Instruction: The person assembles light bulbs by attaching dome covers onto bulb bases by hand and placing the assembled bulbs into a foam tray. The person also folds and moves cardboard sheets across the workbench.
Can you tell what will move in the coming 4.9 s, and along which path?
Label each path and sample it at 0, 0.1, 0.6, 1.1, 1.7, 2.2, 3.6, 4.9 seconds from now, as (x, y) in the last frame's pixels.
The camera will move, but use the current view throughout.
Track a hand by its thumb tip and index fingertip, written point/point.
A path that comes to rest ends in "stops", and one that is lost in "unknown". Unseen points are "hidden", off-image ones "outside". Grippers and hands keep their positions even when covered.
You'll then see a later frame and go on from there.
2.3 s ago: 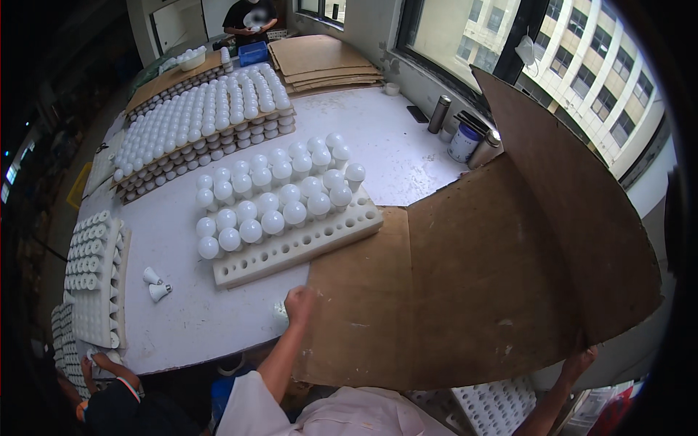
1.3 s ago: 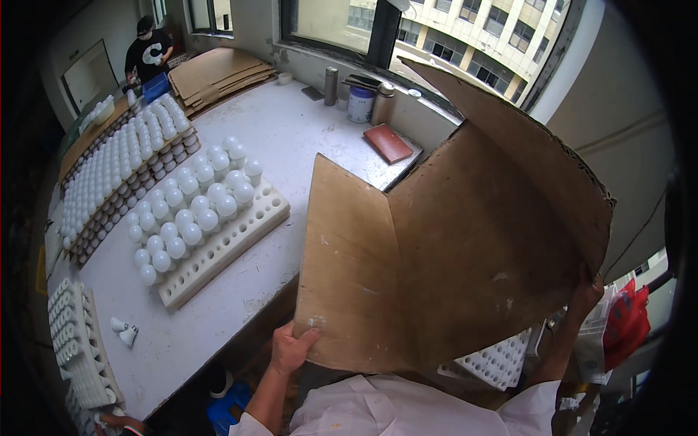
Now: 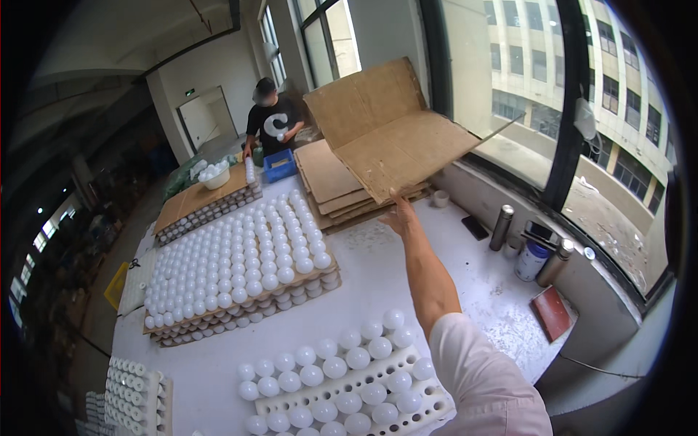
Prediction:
large folded cardboard sheet: (393, 136) (391, 147) (342, 163) stops
white foam tray of bulbs: (340, 387) (340, 387) (340, 387) (340, 387) (336, 398) (341, 423) (338, 433) (354, 430)
stack of cardboard layers with dome covers: (234, 262) (234, 262) (234, 262) (234, 262) (234, 262) (234, 262) (234, 262) (247, 268)
right hand: (390, 190)/(396, 197) (390, 202)/(404, 200) (414, 247)/(421, 241) (479, 334)/(475, 330) (464, 399)/(461, 393) (444, 326)/(444, 321) (356, 272)/(356, 276) (343, 289)/(343, 291)

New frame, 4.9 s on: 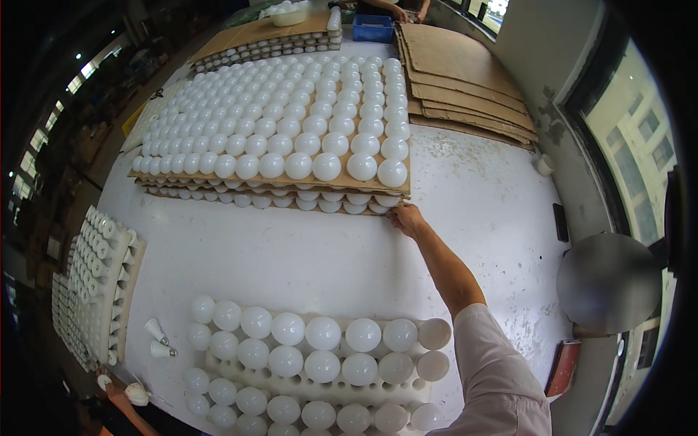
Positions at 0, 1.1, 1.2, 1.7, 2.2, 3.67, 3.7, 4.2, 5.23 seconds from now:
white foam tray of bulbs: (316, 381) (318, 359) (318, 354) (323, 350) (291, 359) (329, 367) (333, 366) (336, 376) (336, 393)
stack of cardboard layers with dome covers: (278, 125) (283, 139) (291, 139) (300, 150) (329, 157) (382, 217) stops
left hand: outside (207, 394)/(213, 401) (182, 381)/(188, 387) (122, 355)/(122, 349) (133, 356)/(124, 341) (273, 427)/(278, 418) (270, 429)/(275, 420) (277, 423)/(289, 422) outside
right hand: (392, 206)/(390, 208) (349, 274)/(348, 277) (348, 274)/(347, 281) (378, 276)/(377, 282) (457, 265)/(459, 271) (532, 328)/(532, 317) (521, 342)/(521, 330) outside/(435, 420) (550, 288)/(564, 271)

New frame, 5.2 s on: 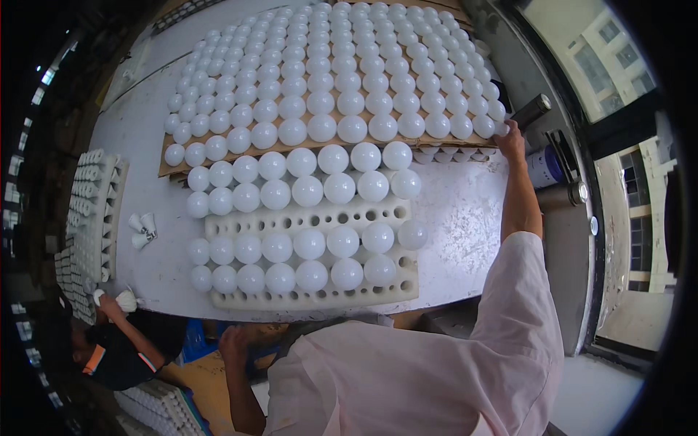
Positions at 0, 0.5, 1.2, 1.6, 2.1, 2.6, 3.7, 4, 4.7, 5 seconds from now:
white dome cover: (502, 129) (482, 257) (395, 299) (338, 299) (326, 303) (319, 310) (292, 328) (302, 345) (426, 278) (417, 267)
white LED bulb base: (148, 223) (148, 223) (152, 258) (289, 312) (289, 309) (270, 306) (269, 322) (279, 338) (414, 270) hidden
left hand: (240, 328)/(240, 328) (169, 245)/(161, 243) (165, 262)/(166, 241) (295, 331)/(303, 307) (293, 329)/(304, 311) (275, 326)/(283, 304) (282, 341)/(281, 320) (294, 354)/(292, 333) (327, 320)/(331, 304) (299, 320)/(300, 309)
right hand: (496, 136)/(507, 122) (491, 259)/(487, 240) (375, 325)/(407, 270) (325, 327)/(337, 268) (316, 332)/(324, 275) (311, 335)/(309, 282) (290, 341)/(274, 303) (294, 349)/(284, 327) (414, 287)/(430, 264) (459, 225)/(469, 207)

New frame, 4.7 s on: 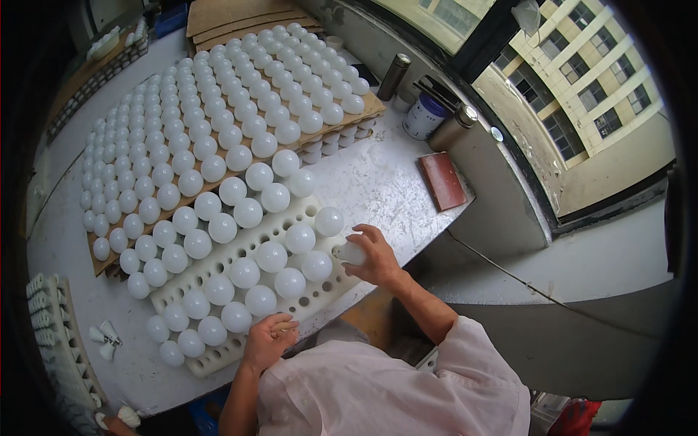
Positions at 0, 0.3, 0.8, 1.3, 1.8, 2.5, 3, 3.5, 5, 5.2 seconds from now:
white dome cover: (353, 253) (340, 248) stops
white dome cover: hidden (359, 79) (345, 80) (360, 76) (369, 188) (390, 230) (204, 349) (228, 365) (244, 370) (258, 371)
white LED bulb base: hidden hidden hidden (110, 365) (110, 365) (113, 363) (132, 407) (190, 395) (193, 391) (204, 392)
left hand: (292, 336)/(288, 321) (269, 349)/(265, 340) (249, 387)/(243, 385) (227, 389)/(227, 388) (157, 390)/(146, 386) (142, 347)/(133, 349) (191, 394)/(189, 370) (245, 387)/(236, 356) (252, 374)/(246, 356) (263, 375)/(259, 363)
right hand: (351, 267)/(352, 240) (358, 194)/(360, 175) (350, 86)/(360, 74) (361, 82)/(374, 72) (373, 191)/(386, 177) (398, 219)/(403, 202) (250, 345)/(227, 296) (258, 378)/(227, 337) (252, 377)/(223, 359) (257, 375)/(241, 362)

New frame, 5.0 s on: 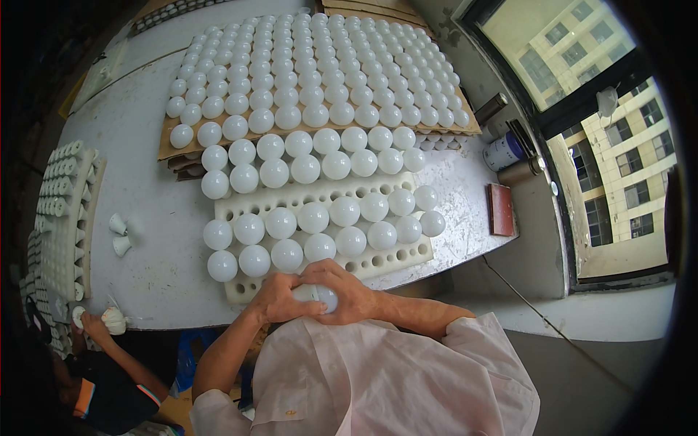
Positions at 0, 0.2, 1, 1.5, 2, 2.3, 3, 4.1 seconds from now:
white dome cover: (325, 299) (339, 303) (434, 253) (438, 249) stops
white dome cover: hidden hidden hidden hidden (478, 242) (473, 260) (356, 254) (340, 284)
white LED bulb base: (303, 294) (337, 292) hidden hidden hidden hidden hidden hidden
white LED bulb base: hidden hidden hidden (149, 246) (149, 246) (145, 242) (284, 289) (319, 284)
left hand: (322, 307)/(312, 291) (334, 311)/(324, 301) (360, 284)/(360, 271) (293, 280)/(291, 272) (152, 263)/(139, 253) (152, 251)/(142, 239) (287, 315)/(287, 281) (333, 304)/(325, 287)
right hand: (317, 311)/(304, 281) (328, 310)/(325, 289) (424, 264)/(439, 239) (437, 239)/(433, 215) (483, 239)/(482, 231) (483, 261)/(477, 248) (359, 280)/(347, 228) (342, 305)/(321, 260)

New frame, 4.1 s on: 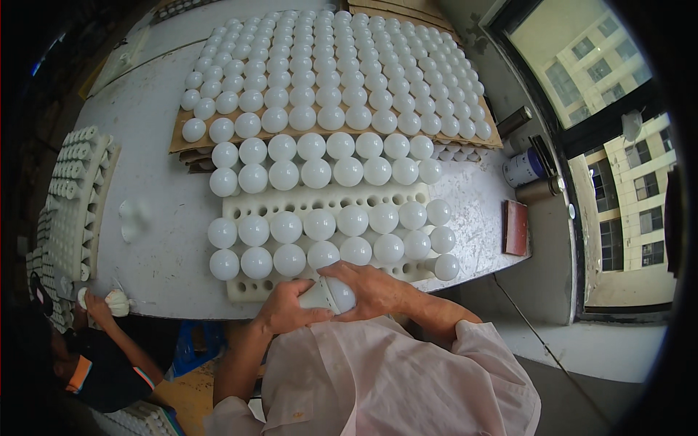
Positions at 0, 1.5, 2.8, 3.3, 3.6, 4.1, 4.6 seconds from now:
white dome cover: (340, 294) (420, 272) stops
white dome cover: hidden (496, 126) (458, 206) (475, 241) (496, 258) (407, 262) (362, 267)
white LED bulb base: hidden hidden (147, 236) (147, 236) (147, 237) (159, 250) (281, 291)
left hand: (330, 315)/(324, 295) (348, 301)/(347, 283) (183, 280)/(180, 279) (157, 259)/(143, 247) (147, 252)/(139, 236) (169, 254)/(156, 252) (286, 314)/(290, 284)
right hand: (339, 317)/(322, 270) (435, 256)/(442, 236) (457, 213)/(468, 199) (477, 240)/(483, 235) (507, 260)/(504, 247) (405, 291)/(408, 232) (358, 296)/(354, 243)

